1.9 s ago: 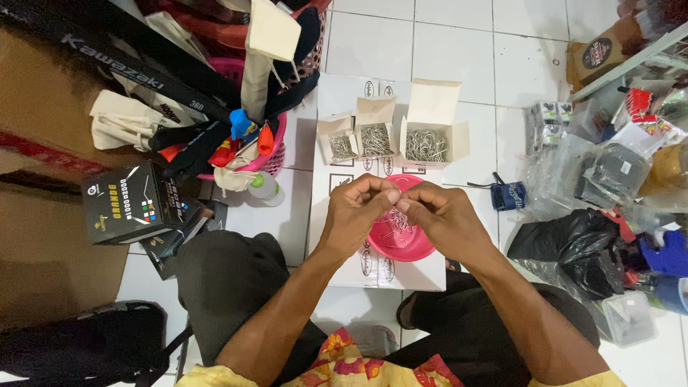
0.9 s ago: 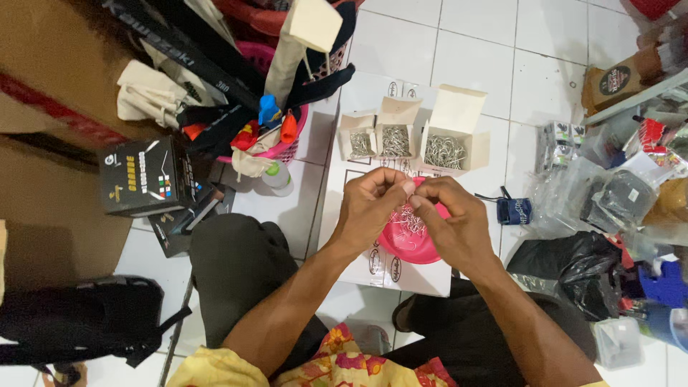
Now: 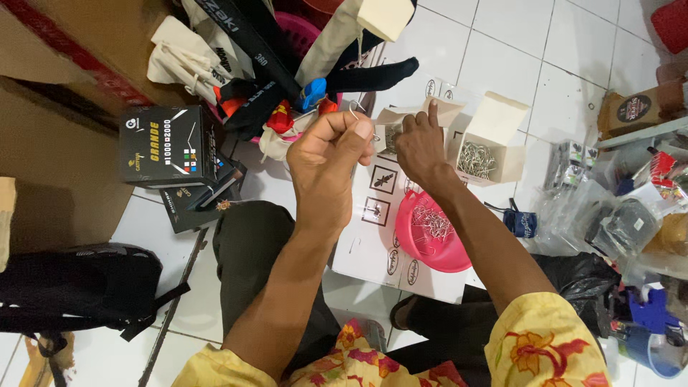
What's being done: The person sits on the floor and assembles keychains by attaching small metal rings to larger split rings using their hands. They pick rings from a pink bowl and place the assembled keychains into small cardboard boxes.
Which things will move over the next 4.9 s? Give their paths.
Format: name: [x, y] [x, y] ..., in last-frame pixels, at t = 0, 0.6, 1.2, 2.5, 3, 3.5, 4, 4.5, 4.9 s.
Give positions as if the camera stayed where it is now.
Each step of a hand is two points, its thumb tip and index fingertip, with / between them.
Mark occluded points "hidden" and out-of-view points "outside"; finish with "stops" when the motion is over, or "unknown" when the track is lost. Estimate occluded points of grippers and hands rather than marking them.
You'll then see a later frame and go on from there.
large silver metal hook: [358, 114] [377, 121] [402, 131] [475, 216] [468, 208] [471, 195] [350, 107] [324, 114] [323, 114]
small silver metal hook: hidden hidden hidden [485, 226] [484, 217] [485, 213] [436, 171] hidden hidden
left hand: [368, 127]/[367, 129] [382, 133]/[381, 133] [408, 139]/[402, 145] [480, 220]/[473, 218] [471, 214]/[465, 211] [468, 199]/[470, 197] [357, 123]/[356, 123] [331, 127]/[334, 125] [330, 131]/[334, 131]
right hand: [403, 141]/[405, 141] [442, 220]/[435, 225] [418, 238]/[416, 243] [489, 226]/[494, 214] [486, 220]/[485, 214] [492, 219]/[486, 220] [433, 183]/[435, 184] [403, 140]/[406, 145] [396, 137]/[411, 139]

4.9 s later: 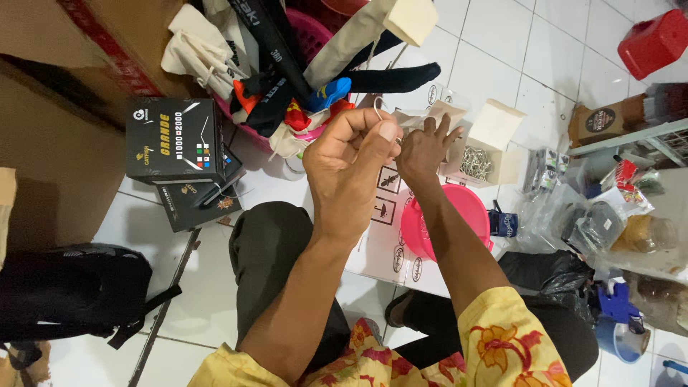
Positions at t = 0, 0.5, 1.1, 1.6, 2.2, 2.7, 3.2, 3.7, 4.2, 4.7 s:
large silver metal hook: [383, 113] [383, 123] [439, 131] [456, 126] [449, 150] [491, 207] [489, 196] [500, 199] [447, 134] [421, 115]
small silver metal hook: hidden hidden hidden hidden [449, 213] [518, 211] [510, 213] [511, 214] [519, 159] hidden
left hand: [390, 129]/[390, 129] [391, 137]/[387, 140] [444, 141]/[435, 143] [462, 135]/[454, 139] [454, 150]/[446, 151] [492, 213]/[488, 210] [490, 199]/[488, 197] [504, 208]/[502, 205] [450, 145]/[447, 145] [427, 129]/[423, 130]
right hand: [402, 139]/[416, 141] [415, 144]/[417, 147] [435, 240]/[434, 241] [429, 228]/[430, 233] [452, 221]/[449, 217] [532, 212]/[530, 204] [513, 218]/[516, 216] [512, 220]/[513, 215] [522, 167]/[523, 168] [443, 148]/[447, 148]

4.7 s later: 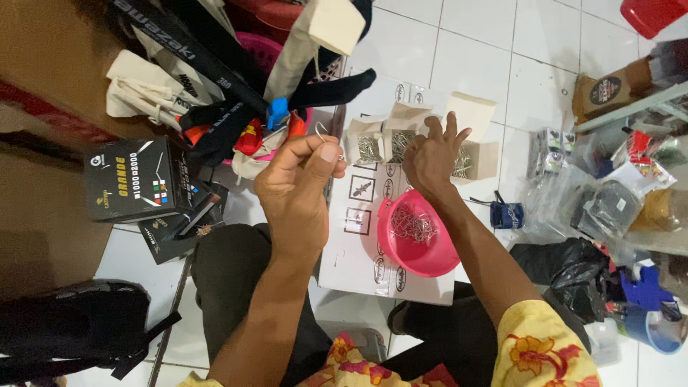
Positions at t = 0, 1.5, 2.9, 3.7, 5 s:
large silver metal hook: [325, 137] [353, 137] [432, 220] [435, 223] [439, 218]
left hand: [330, 151]/[333, 150] [362, 148]/[354, 149] [436, 222]/[433, 217] [439, 230]/[438, 228] [442, 225]/[441, 221]
right hand: [412, 149]/[416, 148] [423, 245]/[407, 216] [447, 226]/[443, 218] [441, 236]/[444, 224] [449, 229]/[451, 231]

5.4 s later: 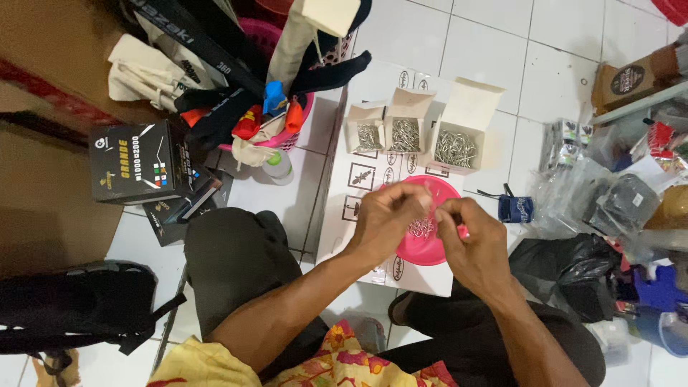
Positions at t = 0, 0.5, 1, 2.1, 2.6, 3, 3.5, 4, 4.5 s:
large silver metal hook: [426, 193] [294, 104] [289, 99] [342, 119] [379, 148] [420, 190] [435, 207] [429, 210] [428, 215]
small silver metal hook: hidden hidden hidden hidden [425, 218] [446, 213] [447, 212] [451, 218] [454, 219]
left hand: [429, 200]/[431, 195] [299, 115]/[303, 113] [293, 110]/[297, 107] [347, 126]/[346, 125] [379, 151]/[378, 150] [423, 194]/[422, 193] [439, 214]/[436, 210] [428, 214]/[428, 213] [427, 220]/[428, 217]
right hand: [439, 213]/[438, 215] [379, 145]/[379, 142] [373, 137]/[377, 137] [402, 207]/[399, 204] [433, 214]/[422, 215] [460, 209]/[450, 209] [463, 207]/[454, 208] [462, 214]/[454, 213] [465, 218]/[455, 215]

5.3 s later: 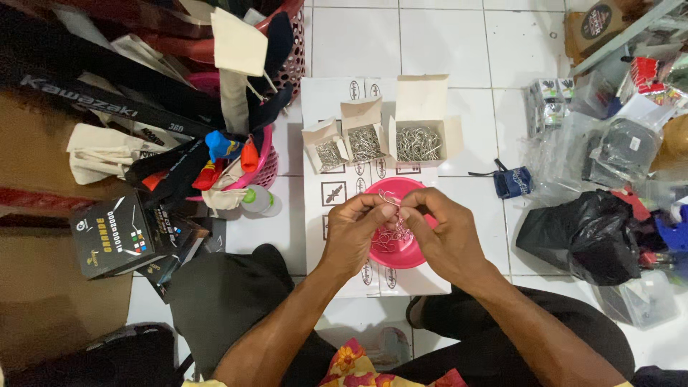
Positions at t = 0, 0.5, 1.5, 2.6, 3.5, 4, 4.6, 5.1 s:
large silver metal hook: [388, 200] [381, 198] [278, 155] [253, 145] [232, 152] [203, 163] [180, 158] [190, 145]
small silver metal hook: [399, 211] [390, 206] [403, 184] [405, 173] [392, 180] hidden hidden hidden
left hand: [390, 208]/[390, 205] [385, 205]/[383, 202] [283, 161]/[282, 160] [260, 151]/[261, 145] [239, 153]/[240, 150] [212, 162]/[216, 165] [184, 163]/[190, 156] [196, 152]/[201, 149]
right hand: [402, 211]/[399, 207] [393, 209]/[392, 211] [402, 185]/[406, 198] [400, 179]/[404, 188] [388, 181]/[392, 193] [382, 149]/[389, 152] [356, 141]/[357, 143] [336, 144]/[342, 140]

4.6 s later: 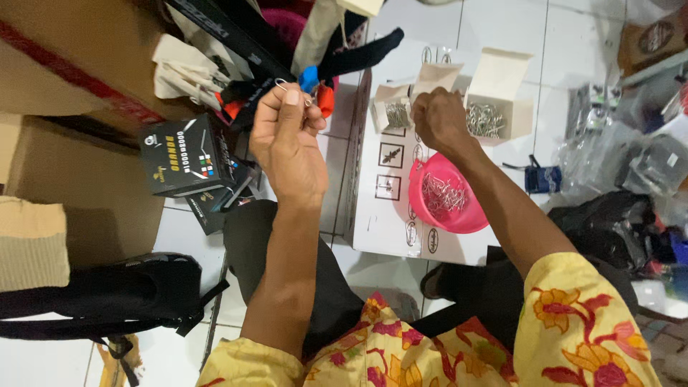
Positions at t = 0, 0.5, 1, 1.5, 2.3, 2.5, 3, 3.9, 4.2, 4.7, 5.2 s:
large silver metal hook: [288, 89] [306, 77] [308, 78] [309, 80] [353, 103] [349, 133] [280, 133] [233, 109] [307, 113] [343, 138] [361, 144]
large white printed carton: [426, 159] [426, 159] [426, 159] [426, 159] [426, 159] [426, 159] [413, 144] [408, 137] [411, 145] stops
left hand: [294, 95]/[295, 90] [311, 86]/[313, 84] [314, 88]/[316, 84] [314, 86]/[313, 83] [357, 106]/[355, 106] [354, 140]/[357, 137] [286, 138]/[289, 135] [238, 115]/[244, 118] [313, 120]/[312, 124] [346, 149]/[345, 146] [362, 149]/[363, 147]
right hand: [417, 113]/[418, 115] [394, 113]/[399, 109] [390, 117]/[395, 108] [418, 134]/[421, 137] [419, 193]/[421, 186] [427, 191]/[426, 178] [493, 141]/[486, 159] [494, 132]/[478, 156] [489, 123]/[492, 114] [440, 173]/[437, 172] [406, 192]/[405, 191]

